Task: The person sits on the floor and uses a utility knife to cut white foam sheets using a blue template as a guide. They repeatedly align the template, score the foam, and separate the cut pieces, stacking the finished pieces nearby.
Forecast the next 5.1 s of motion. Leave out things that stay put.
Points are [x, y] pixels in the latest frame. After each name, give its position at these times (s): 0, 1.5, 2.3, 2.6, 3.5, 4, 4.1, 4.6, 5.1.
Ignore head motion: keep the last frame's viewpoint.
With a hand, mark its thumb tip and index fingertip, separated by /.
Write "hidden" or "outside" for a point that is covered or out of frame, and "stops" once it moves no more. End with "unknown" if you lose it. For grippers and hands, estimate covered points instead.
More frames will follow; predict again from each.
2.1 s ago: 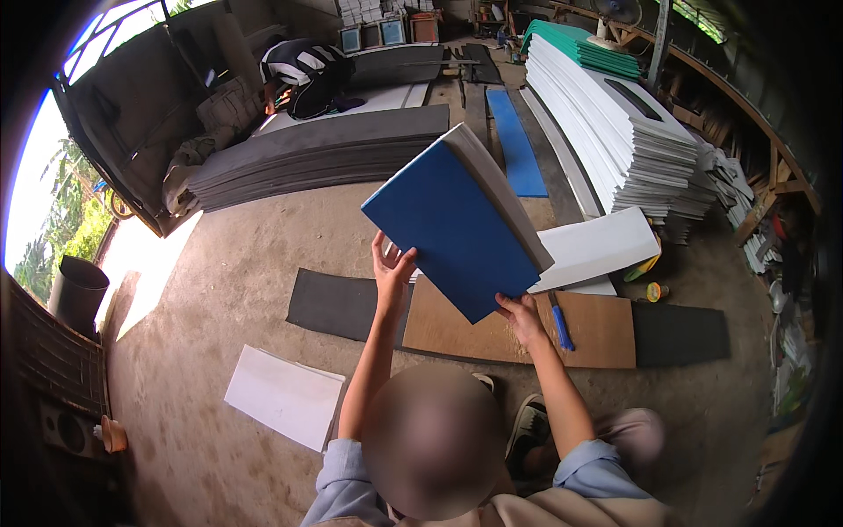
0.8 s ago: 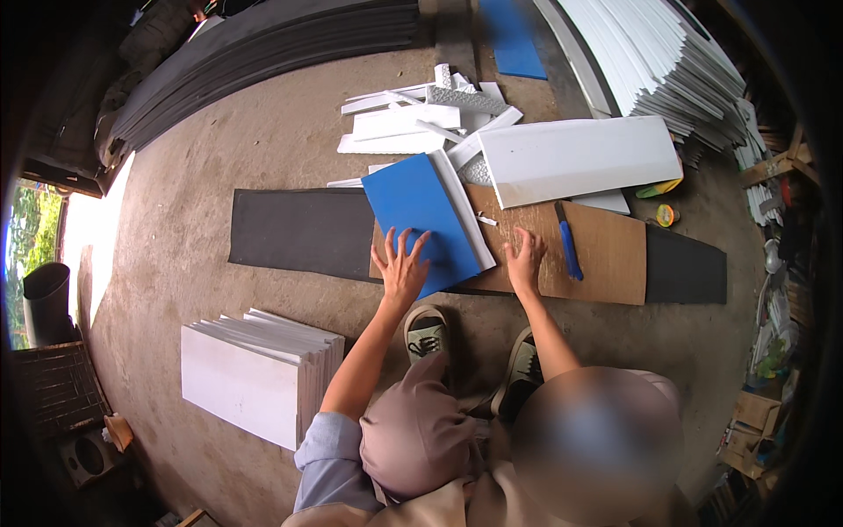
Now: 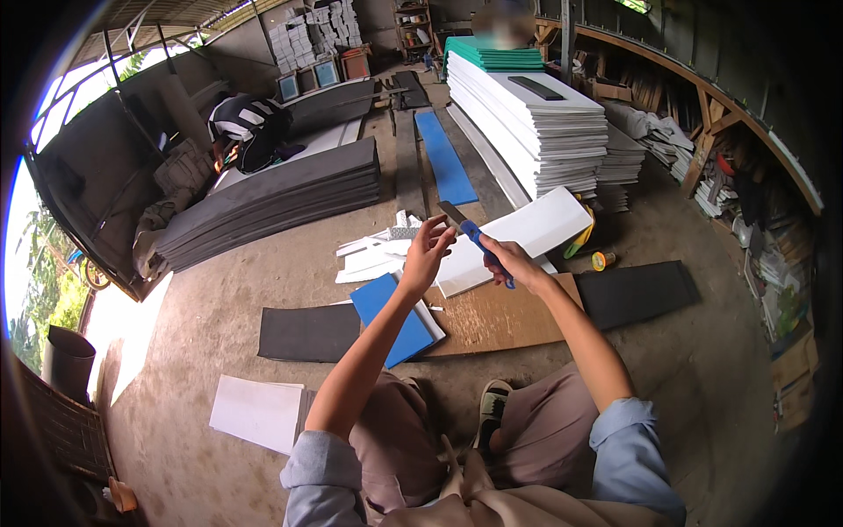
blue utility knife: [478, 241] [409, 281] [422, 298] [447, 344] [422, 301] [465, 363] [467, 374] [417, 291] [432, 314]
left hand: [452, 230]/[446, 219] [411, 334]/[390, 299] [420, 339]/[393, 297] stops
right hand: [483, 236]/[491, 266] [408, 284]/[415, 282] [401, 281]/[407, 281] [428, 327]/[433, 329] [402, 285]/[406, 291] [446, 345]/[449, 351] [450, 353]/[454, 357] [405, 279]/[410, 278] [415, 304]/[420, 310]

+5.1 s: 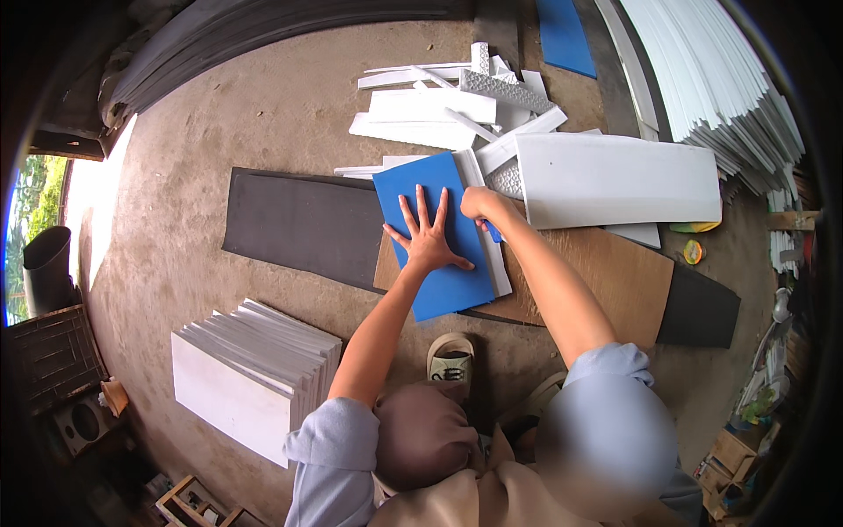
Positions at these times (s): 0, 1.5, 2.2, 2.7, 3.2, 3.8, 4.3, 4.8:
blue rectangular template: [433, 235] [433, 235] [433, 235] [433, 235] [434, 236] [367, 245] [420, 294] [420, 294]
white foam sheet: [493, 250] [493, 250] [493, 250] [493, 250] [478, 227] [515, 258] [557, 270] [563, 346]
blue utility knife: [490, 228] [466, 186] [502, 318] [565, 258] [565, 258] [565, 258] [569, 245] [589, 212]
right hand: [472, 212]/[476, 223] [451, 168]/[459, 175] [499, 329]/[508, 327] [533, 267]/[544, 244] [493, 256]/[498, 252] [578, 233]/[579, 225] [572, 261]/[586, 251] [587, 227]/[579, 228]

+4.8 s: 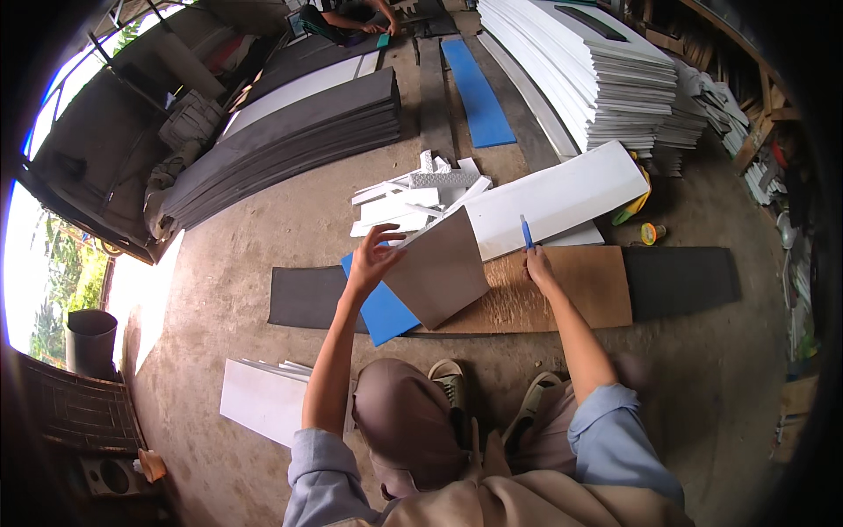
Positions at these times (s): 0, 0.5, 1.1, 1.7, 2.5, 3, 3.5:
white foam sheet: [436, 269] [468, 293] [490, 286] [482, 281] [479, 283] [483, 291] [485, 272]
blue utility knife: [528, 237] [522, 226] [519, 252] [511, 257] [505, 248] [511, 296] [510, 299]
left hand: [405, 252]/[394, 227] [464, 239]/[465, 227] [491, 236]/[486, 228] [486, 238]/[483, 222] [483, 244]/[485, 231] [503, 252]/[489, 238] [510, 249]/[495, 242]
right hand: [526, 247]/[524, 252] [532, 246]/[537, 254] [521, 268]/[532, 272] [513, 269]/[524, 276] [506, 261]/[515, 268] [510, 295]/[515, 304] [510, 303]/[517, 311]

